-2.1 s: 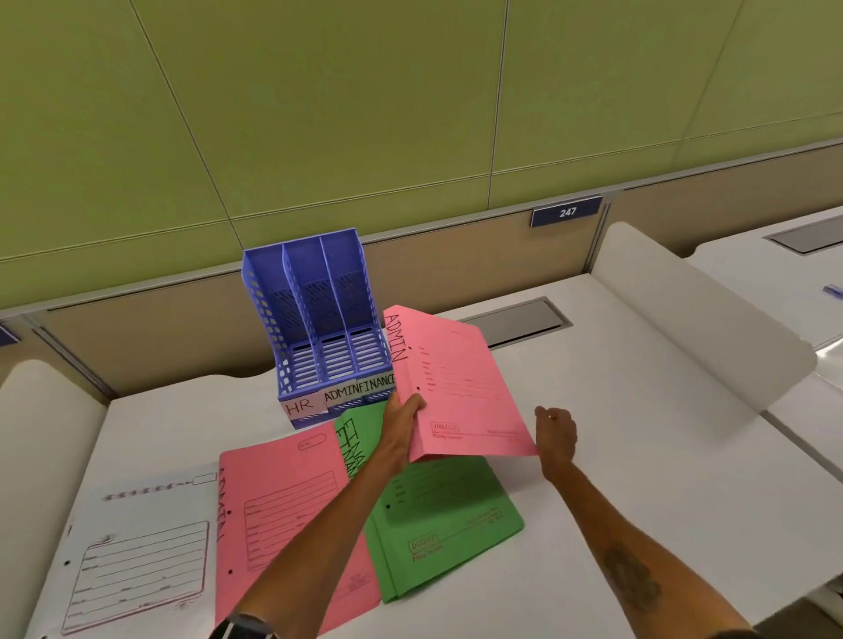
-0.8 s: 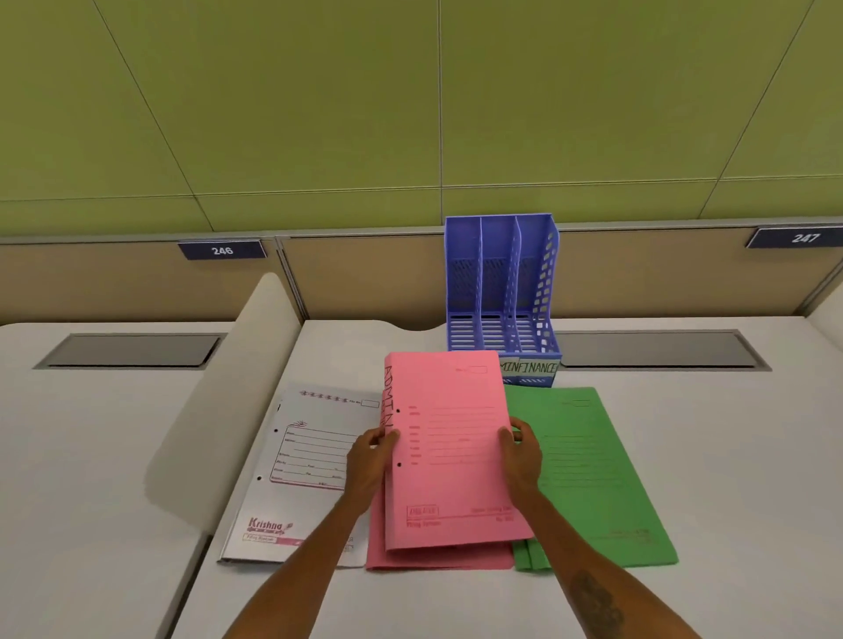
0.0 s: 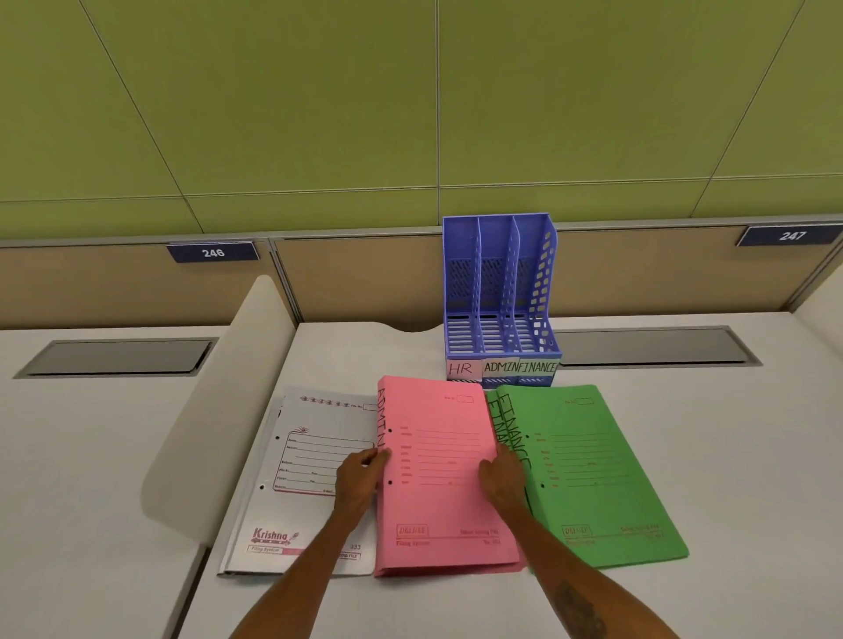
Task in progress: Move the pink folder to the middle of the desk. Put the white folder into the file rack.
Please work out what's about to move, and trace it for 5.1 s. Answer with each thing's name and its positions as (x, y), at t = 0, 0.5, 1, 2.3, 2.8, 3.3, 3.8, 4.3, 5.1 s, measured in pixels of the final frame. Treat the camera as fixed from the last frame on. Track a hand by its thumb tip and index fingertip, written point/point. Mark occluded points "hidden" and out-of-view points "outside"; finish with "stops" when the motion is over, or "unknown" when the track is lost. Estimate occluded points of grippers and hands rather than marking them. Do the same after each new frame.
light pink ADMIN folder: (441, 469) (457, 470) stops
left hand: (389, 452)/(392, 457) (405, 452)/(410, 457) (408, 447)/(407, 454) (408, 444)/(392, 423) (373, 449)/(347, 420) (313, 469)/(287, 442) (276, 482)/(243, 469) (282, 482)/(243, 483) (282, 468)/(268, 471)
right hand: (489, 463)/(494, 452) (500, 460)/(509, 462) (507, 459)/(513, 462) (489, 436)/(505, 420) (442, 434)/(461, 413) (370, 466)/(387, 427) (351, 520)/(348, 458) (351, 522)/(345, 463) (348, 491)/(349, 450)

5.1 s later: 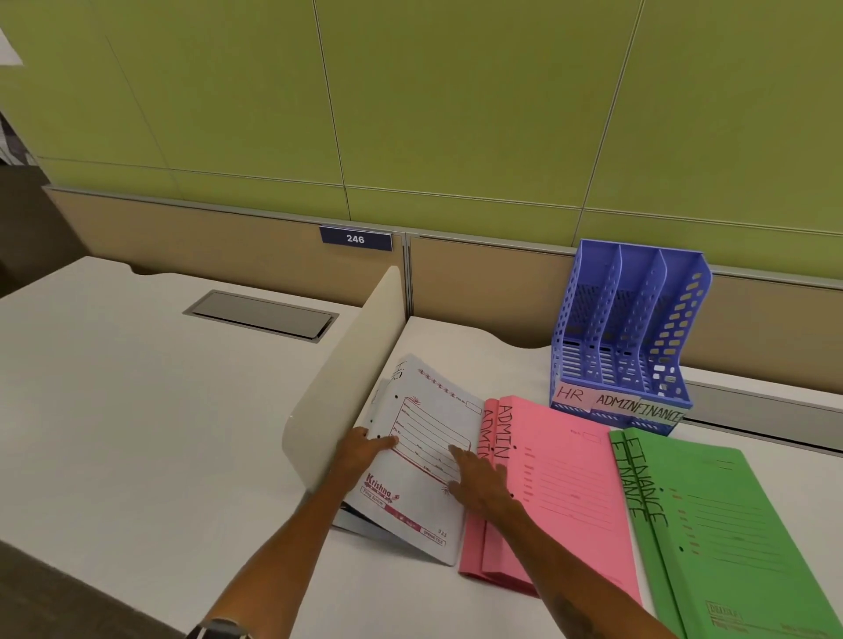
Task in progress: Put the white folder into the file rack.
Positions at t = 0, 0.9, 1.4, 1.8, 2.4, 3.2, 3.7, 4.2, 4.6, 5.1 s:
white HR folder with red print: (419, 455) (502, 322) (553, 320) (606, 301) (651, 270) (607, 288) (589, 297) (589, 305) (587, 312) (587, 312)
left hand: (398, 442)/(383, 441) (480, 387)/(456, 367) (536, 407)/(518, 389) (601, 405)/(565, 371) (602, 390)/(597, 349) (569, 388)/(560, 360) (541, 394)/(538, 365) (525, 397)/(522, 366) (514, 410)/(508, 380) (458, 436)/(449, 406)
right hand: (450, 482)/(454, 443) (464, 337)/(493, 335) (513, 351)/(546, 343) (576, 338)/(608, 320) (620, 303)/(656, 292) (583, 313)/(613, 303) (565, 337)/(596, 323) (560, 350)/(599, 329) (561, 369)/(604, 344) (511, 418)/(520, 400)

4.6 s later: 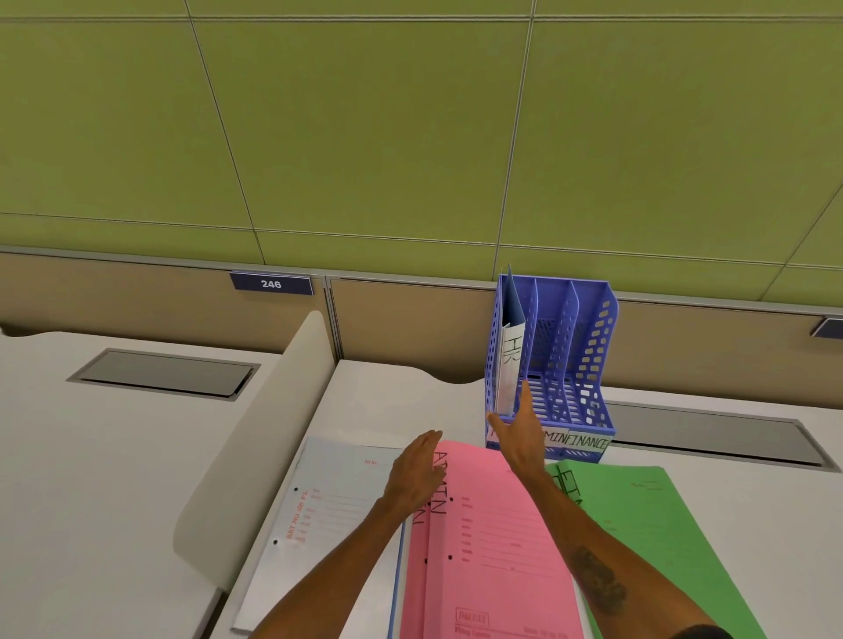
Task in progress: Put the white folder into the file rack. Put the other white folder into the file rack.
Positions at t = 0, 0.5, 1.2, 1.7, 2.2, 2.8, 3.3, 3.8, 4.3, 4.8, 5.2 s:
bluish white HR folder: (329, 520) (329, 520) (329, 520) (342, 529) (350, 470) (385, 376) (406, 369) (424, 347) (562, 239) (648, 243) (597, 287)
left hand: (445, 463)/(437, 429) (387, 502)/(376, 467) (290, 550)/(264, 527) (289, 532)/(275, 516) (309, 484)/(298, 460) (390, 462)/(364, 438) (451, 457)/(420, 433) (479, 441)/(450, 408) (572, 414)/(538, 366) (616, 423)/(598, 366) (574, 433)/(557, 386)
right hand: (487, 414)/(527, 384) (440, 475)/(450, 451) (373, 554)/(379, 525) (377, 547)/(383, 523) (369, 503)/(387, 471) (356, 414)/(380, 389) (409, 424)/(421, 397) (452, 400)/(458, 389) (583, 321)/(594, 326) (651, 321)/(653, 319) (596, 342)/(601, 338)

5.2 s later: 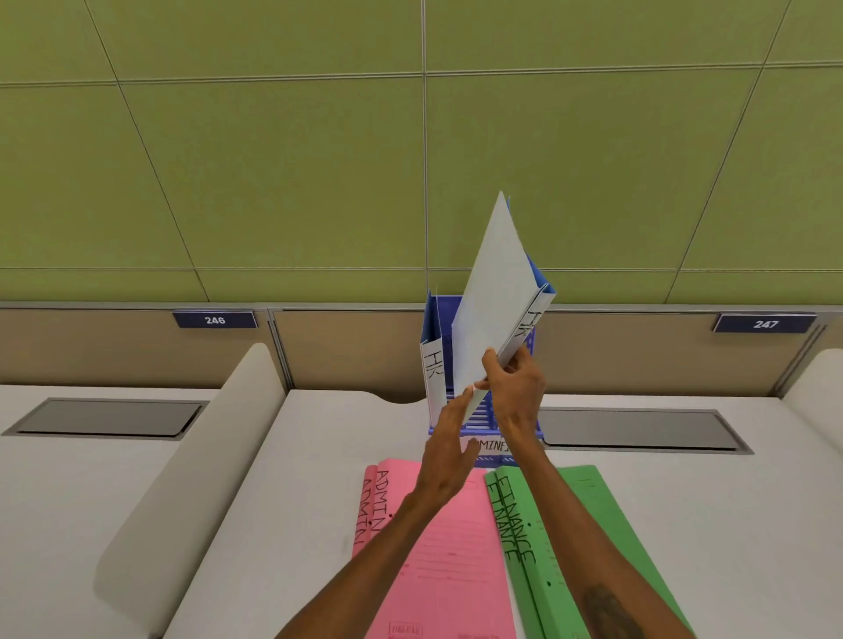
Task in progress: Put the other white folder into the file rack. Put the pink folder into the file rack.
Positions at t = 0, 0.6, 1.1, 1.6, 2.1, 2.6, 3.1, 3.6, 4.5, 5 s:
light pink ADMIN folder: (441, 553) (441, 553) (441, 553) (441, 553) (441, 553) (441, 553) (441, 560) (443, 554) (386, 532) (344, 400)
bluish white HR folder: (498, 300) (472, 335) (460, 352) (449, 366) stops
left hand: (483, 435)/(467, 393) (452, 452)/(440, 419) (432, 464)/(423, 433) (413, 473)/(406, 446) (390, 517)/(372, 488) (395, 554)/(369, 535) (408, 541)/(383, 544) (413, 533)/(396, 525) (360, 495)/(354, 492) (342, 472)/(322, 449)
right hand: (488, 349)/(497, 345) (460, 364)/(470, 362) (448, 387)/(461, 378) (443, 403)/(457, 383) (455, 479)/(473, 451) (471, 552)/(479, 533) (472, 554)/(481, 533) (466, 555)/(475, 537) (336, 460)/(364, 453) (311, 428)/(348, 401)

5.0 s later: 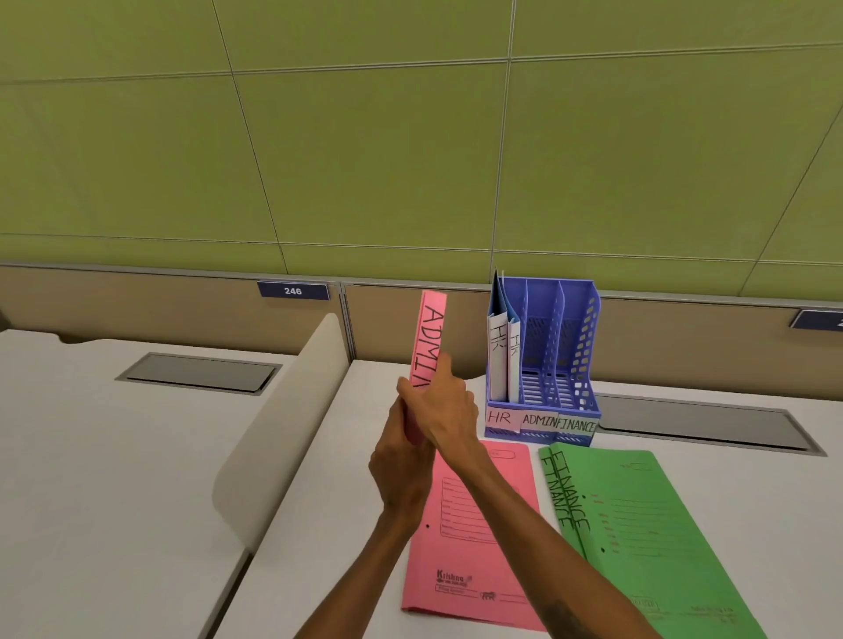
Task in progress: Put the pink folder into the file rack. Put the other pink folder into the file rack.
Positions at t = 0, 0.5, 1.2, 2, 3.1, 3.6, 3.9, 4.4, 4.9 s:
light pink ADMIN folder: (427, 358) (494, 281) (613, 229) (617, 259) (554, 310) (549, 317) (553, 328) stops
darker pink ADMIN folder: (468, 534) (468, 534) (468, 534) (468, 534) (468, 534) (468, 534) (468, 534) (468, 534) (529, 461)
left hand: (434, 413)/(409, 397) (493, 362)/(464, 331) (630, 322)/(588, 275) (608, 347)/(589, 303) (543, 371)/(546, 348) (536, 393)/(535, 370) (518, 413)/(528, 395) (472, 490)/(458, 459) (446, 510)/(419, 501)
right hand: (402, 377)/(431, 359) (470, 311)/(498, 292) (602, 262)/(640, 233) (597, 295)/(617, 280) (538, 343)/(554, 333) (529, 367)/(547, 354) (531, 387)/(557, 364) (529, 464)/(543, 441) (525, 513)/(540, 500)

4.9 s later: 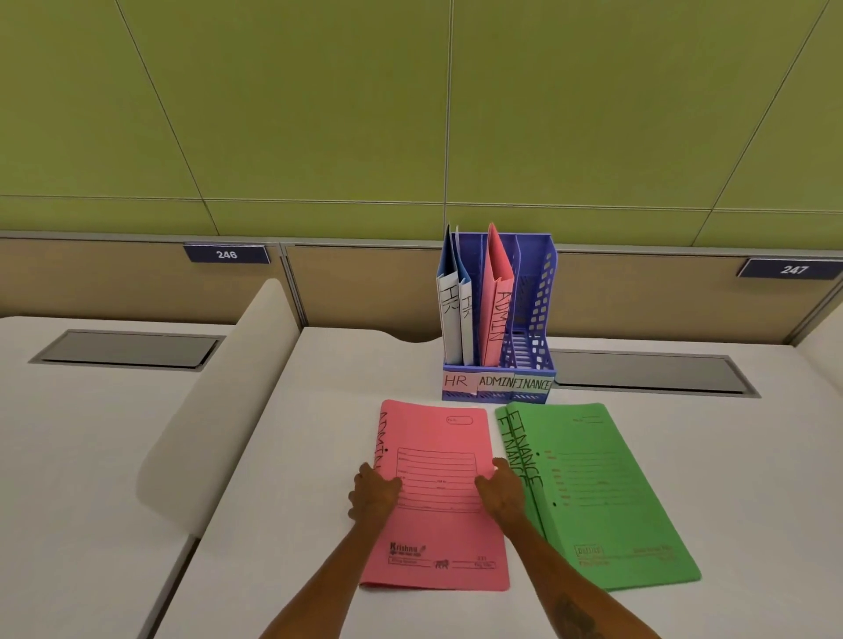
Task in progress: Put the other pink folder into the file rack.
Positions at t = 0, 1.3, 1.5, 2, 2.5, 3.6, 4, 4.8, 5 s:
darker pink ADMIN folder: (436, 490) (444, 412) (452, 415) (466, 400) (524, 347) (585, 287) (555, 260) (523, 264) (518, 280)
left hand: (400, 481)/(372, 473) (413, 436)/(394, 417) (420, 447)/(403, 422) (430, 451)/(428, 419) (506, 412)/(501, 375) (576, 342)/(572, 344) (559, 347)/(542, 311) (517, 335)/(520, 311) (505, 360)/(510, 325)
right hand: (479, 478)/(494, 462) (488, 409)/(501, 394) (493, 413)/(510, 399) (503, 397)/(526, 376) (535, 361)/(576, 342) (561, 323)/(574, 316) (557, 291)/(564, 284) (520, 279)/(528, 272) (515, 295)/(524, 288)

